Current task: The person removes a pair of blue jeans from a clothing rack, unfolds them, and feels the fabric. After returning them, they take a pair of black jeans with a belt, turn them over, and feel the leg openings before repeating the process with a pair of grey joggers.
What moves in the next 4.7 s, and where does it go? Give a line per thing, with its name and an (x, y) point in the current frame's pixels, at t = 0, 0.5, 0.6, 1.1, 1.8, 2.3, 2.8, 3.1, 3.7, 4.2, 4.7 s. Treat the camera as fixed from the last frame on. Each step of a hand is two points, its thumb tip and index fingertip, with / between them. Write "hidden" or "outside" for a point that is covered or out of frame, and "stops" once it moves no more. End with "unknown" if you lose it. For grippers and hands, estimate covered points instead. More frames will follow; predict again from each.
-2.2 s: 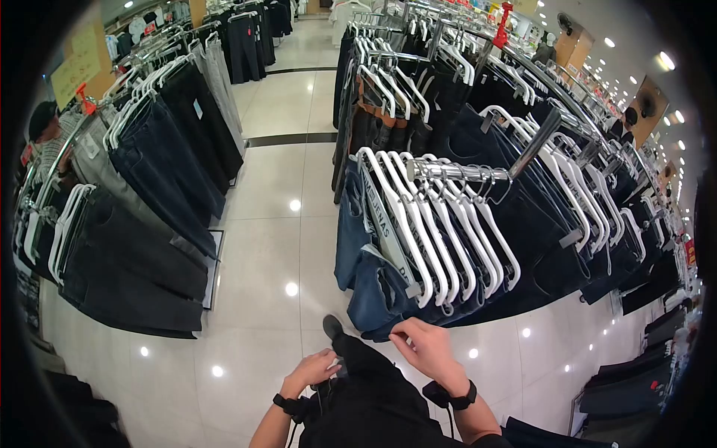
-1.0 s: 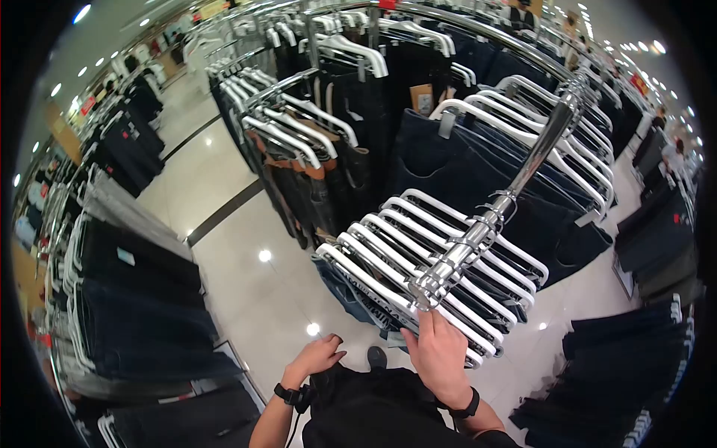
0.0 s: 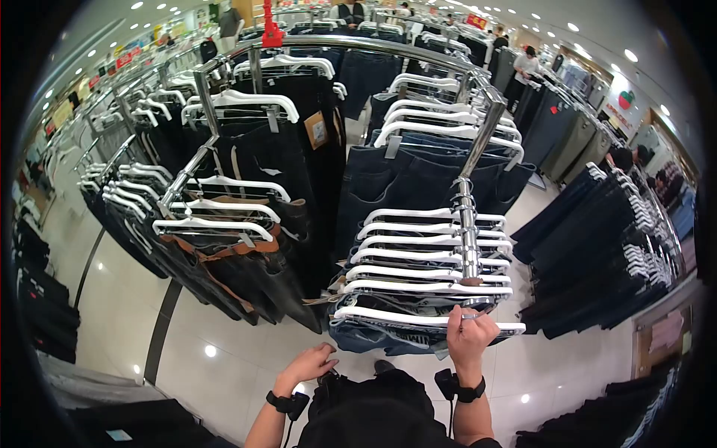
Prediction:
blue jeans on a white hanger: (401, 334) (430, 370) (435, 379) (454, 369) (455, 346) (437, 347) (428, 344) (430, 342) (406, 356) (397, 366) (396, 356)
left hand: (337, 361)/(331, 352) (353, 362)/(330, 339) (349, 359)/(326, 331) (379, 386)/(382, 374) (377, 398)/(376, 378) (290, 372)/(283, 334) (250, 345)/(238, 338) (239, 347)/(221, 337) (258, 380)/(246, 356) (255, 374)/(245, 369) (246, 398)/(232, 388)
right hand: (456, 305)/(459, 322) (495, 347)/(484, 366) (502, 358)/(490, 380) (575, 357)/(568, 376) (546, 402)/(579, 388) (482, 389)/(528, 380) (425, 380)/(480, 385) (409, 392)/(467, 399) (304, 407)/(370, 431) (267, 406)/(320, 425) (287, 388)/(344, 408)

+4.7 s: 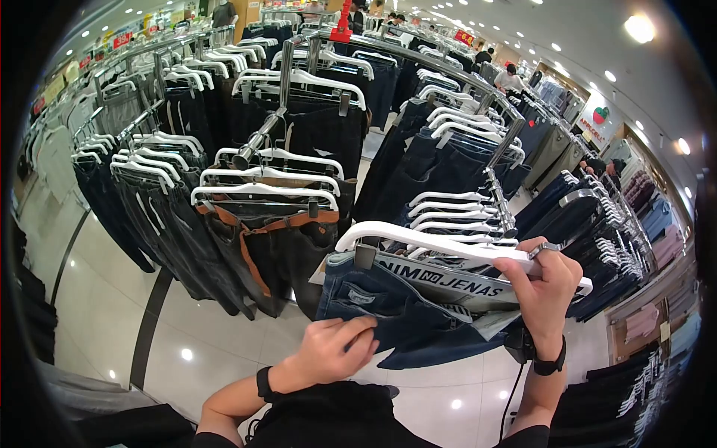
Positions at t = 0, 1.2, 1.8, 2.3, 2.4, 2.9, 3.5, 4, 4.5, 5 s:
blue jeans on a white hanger: (439, 314) (412, 306) (386, 306) (375, 319) (369, 316) (352, 291) (340, 299) (323, 304) (325, 299) (334, 296)
left hand: (370, 343)/(365, 332) (338, 326)/(322, 317) (363, 299)/(341, 276) (349, 276)/(333, 266) (345, 268)/(320, 260) (282, 221)/(269, 214) (310, 239)/(281, 233) (300, 244)/(269, 238) (298, 231)/(270, 224) (292, 227)/(264, 221)
right hand: (490, 261)/(522, 262) (442, 247)/(477, 236) (384, 269)/(417, 257) (381, 286)/(407, 265) (403, 280)/(426, 251) (430, 302)/(425, 284) (375, 301)/(363, 290) (368, 316)/(362, 313) (369, 318)/(361, 313) (378, 307)/(370, 300)

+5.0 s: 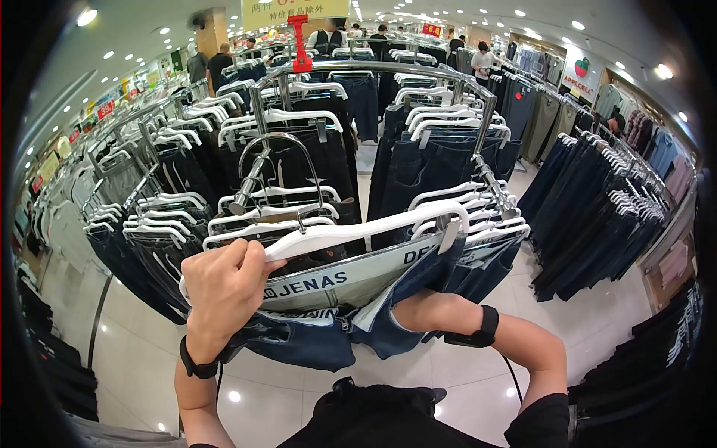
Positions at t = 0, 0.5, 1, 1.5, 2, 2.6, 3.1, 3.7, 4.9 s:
blue jeans on a white hanger: (339, 311) (334, 309) (338, 314) (338, 322) (339, 321) (336, 319) (339, 320) (327, 317) (321, 302)
left hand: (279, 258)/(254, 258) (280, 261)/(254, 259) (283, 269)/(256, 267) (289, 270)/(261, 270) (295, 265)/(262, 271) (291, 266)/(261, 264) (303, 271)/(272, 265) (294, 264)/(263, 271) (289, 261)/(261, 261)
right hand: (390, 315)/(382, 309) (416, 302)/(404, 288) (362, 294)/(361, 259) (344, 308)/(366, 303) (348, 302)/(365, 300) (354, 296)/(367, 292) (371, 285)/(369, 279) (348, 284)/(334, 266) (355, 278)/(349, 258)

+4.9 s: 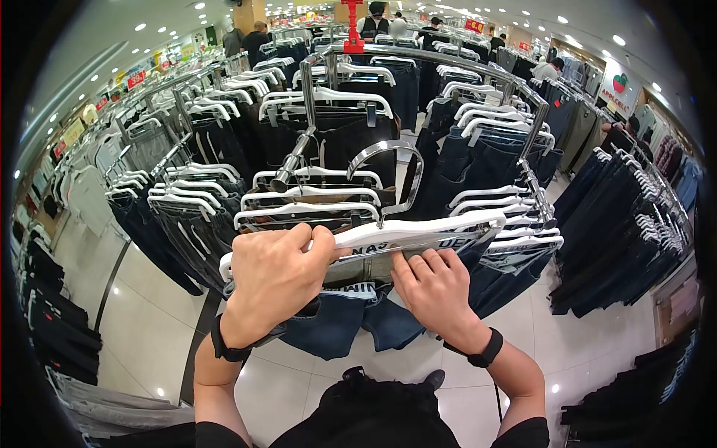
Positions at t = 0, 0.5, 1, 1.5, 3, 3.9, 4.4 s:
blue jeans on a white hanger: (370, 296) (390, 301) (460, 303) (510, 306) (551, 346) (547, 342) (561, 336)
left hand: (344, 250)/(313, 247) (365, 250)/(332, 253) (435, 250)/(407, 257) (482, 262)/(475, 263) (533, 309)/(527, 303) (472, 311)/(461, 321) (501, 312)/(497, 320)
right hand: (403, 273)/(401, 251) (426, 281)/(426, 262) (477, 275)/(486, 260) (525, 286)/(528, 294) (560, 301)/(576, 290) (587, 299)/(602, 302) (601, 283)/(609, 283)

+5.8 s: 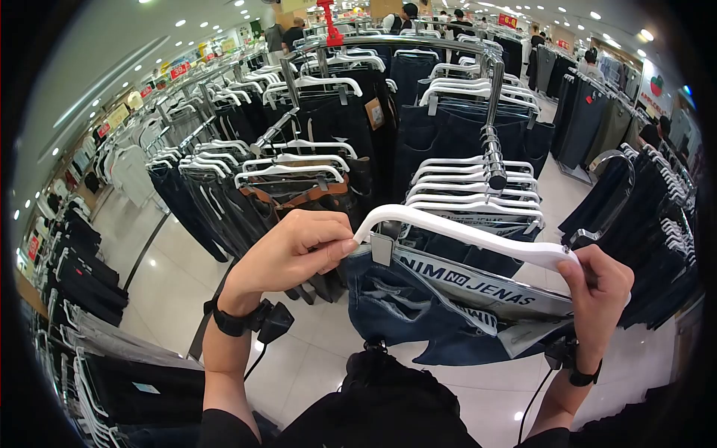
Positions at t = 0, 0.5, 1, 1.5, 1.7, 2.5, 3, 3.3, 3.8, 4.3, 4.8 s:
blue jeans on a white hanger: (459, 314) (467, 321) (466, 295) (460, 267) (452, 258) (418, 238) (424, 243) (422, 246) (414, 252) (407, 263) (399, 277)
left hand: (354, 247)/(352, 252) (357, 255)/(351, 262) (364, 237)/(362, 242) (362, 220)/(359, 218) (355, 216)/(358, 199) (363, 204)/(362, 168) (365, 209)/(370, 174) (364, 212)/(368, 179) (359, 221)/(357, 190) (350, 238)/(347, 200) (343, 251)/(340, 211)
right hand: (553, 259)/(573, 265) (564, 266)/(580, 271) (554, 249)/(570, 256) (539, 234)/(557, 240) (527, 226)/(549, 233) (491, 204)/(514, 212) (495, 205)/(514, 212) (494, 208)/(513, 215) (486, 213)/(506, 220) (480, 222)/(504, 228) (476, 235)/(503, 238)

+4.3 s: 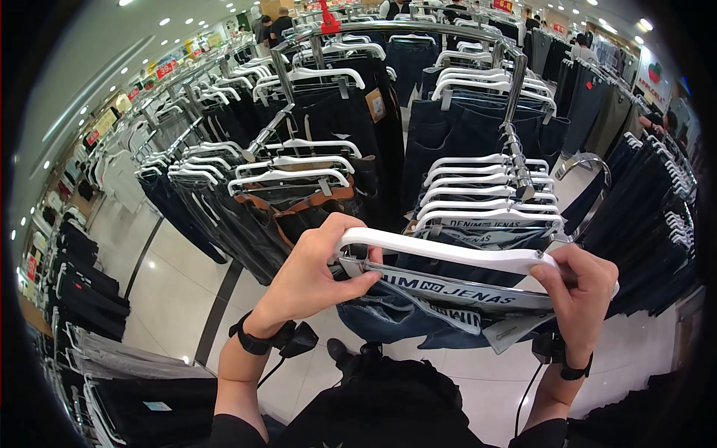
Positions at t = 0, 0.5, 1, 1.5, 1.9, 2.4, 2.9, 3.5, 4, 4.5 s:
blue jeans on a white hanger: (448, 312) (441, 330) (438, 334) (435, 326) (436, 318) (435, 311) (436, 312) (433, 318) (428, 323) (421, 329)
left hand: (376, 280)/(373, 237) (370, 296)/(366, 253) (370, 301)/(366, 265) (367, 295)/(366, 260) (370, 287)/(369, 251) (374, 281)/(366, 245) (375, 277)/(368, 246) (371, 281)/(366, 249) (365, 287)/(361, 254) (357, 292)/(353, 260)
right hand: (528, 263)/(550, 266) (525, 279)/(550, 279) (517, 285)/(543, 285) (512, 279)/(535, 279) (512, 271)/(536, 273) (510, 265)/(534, 266) (512, 265)/(534, 266) (509, 267)/(531, 269) (507, 273)/(528, 272) (499, 278)/(524, 277)

